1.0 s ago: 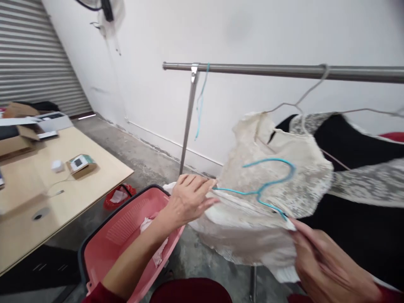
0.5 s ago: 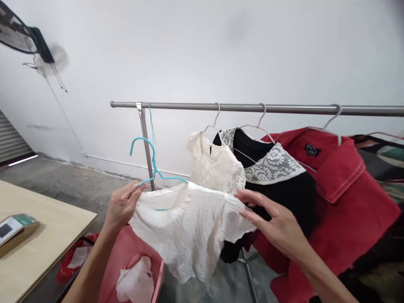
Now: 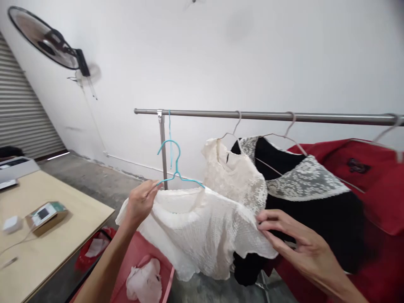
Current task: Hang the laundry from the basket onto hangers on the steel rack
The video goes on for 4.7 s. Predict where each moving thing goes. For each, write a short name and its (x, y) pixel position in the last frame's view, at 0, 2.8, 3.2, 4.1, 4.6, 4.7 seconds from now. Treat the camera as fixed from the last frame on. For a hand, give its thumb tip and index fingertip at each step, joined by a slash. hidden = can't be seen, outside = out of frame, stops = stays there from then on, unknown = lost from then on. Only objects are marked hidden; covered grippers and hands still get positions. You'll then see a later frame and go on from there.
white crinkled short-sleeve blouse: (197, 229) (204, 227) (210, 228) (199, 218) (208, 218) (208, 220)
turquoise wire hanger: (177, 178) (209, 166) (212, 165) (193, 163) (201, 164) (205, 162)
left hand: (159, 187)/(165, 186) (152, 170)/(156, 173) (162, 175)/(166, 178) (158, 171)/(162, 171) (167, 172)/(170, 173) (165, 173)/(168, 171)
right hand: (268, 228)/(262, 227) (240, 215)/(237, 216) (246, 199)/(260, 216) (249, 211)/(247, 213) (244, 196)/(242, 197) unknown

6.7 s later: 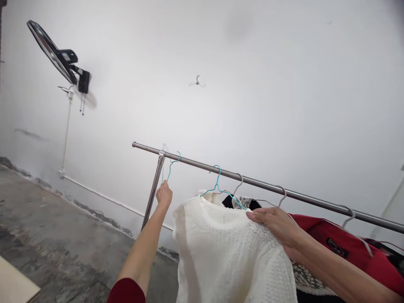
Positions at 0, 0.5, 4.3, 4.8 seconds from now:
white crinkled short-sleeve blouse: (227, 252) (220, 252) (210, 248) (210, 248)
turquoise wire hanger: (216, 190) (209, 189) (208, 193) (208, 193)
turquoise wire hanger: (169, 167) (176, 183) hidden hidden
left hand: (166, 187)/(168, 186) (156, 201)/(161, 201) outside (164, 288)/(167, 273)
right hand: (244, 218)/(250, 222) (230, 213)/(236, 222) unknown

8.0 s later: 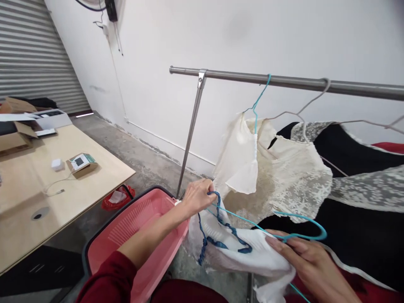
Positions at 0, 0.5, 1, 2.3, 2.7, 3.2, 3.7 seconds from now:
turquoise wire hanger: hidden (303, 243) (375, 249) (397, 263) (402, 270) (304, 240) (292, 240)
white ribbed top with blue trim: (237, 248) (259, 240) (244, 218) (246, 225) (247, 237) (244, 238) (262, 242)
left hand: (212, 195)/(212, 195) (229, 195)/(230, 192) (260, 189)/(255, 188) (274, 204)/(272, 205) (278, 209)/(274, 210) (243, 206)/(239, 206) (239, 207)/(234, 206)

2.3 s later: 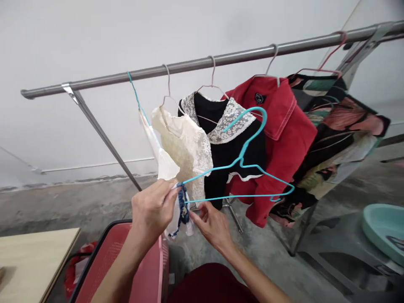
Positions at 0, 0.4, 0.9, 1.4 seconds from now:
turquoise wire hanger: (237, 178) (239, 182) (212, 193) (210, 197)
white ribbed top with blue trim: (180, 212) (184, 222) (189, 221) (195, 216)
left hand: (175, 188)/(178, 187) (179, 190)/(181, 190) (166, 202)/(168, 201) (166, 203)/(168, 202)
right hand: (193, 213)/(200, 212) (199, 211)/(196, 206) (246, 211)/(241, 208) unknown

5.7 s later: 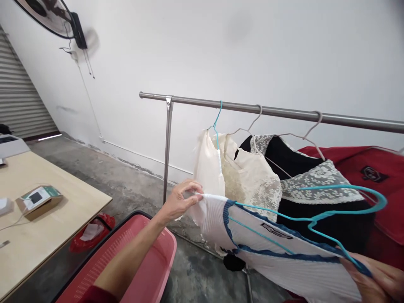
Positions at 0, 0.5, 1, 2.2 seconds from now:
turquoise wire hanger: (300, 231) (267, 203) (244, 183) hidden
white ribbed top with blue trim: (275, 257) (253, 259) (236, 225) hidden
left hand: (202, 196)/(203, 196) (192, 203)/(194, 192) (189, 174)/(182, 182) (149, 156)/(147, 146)

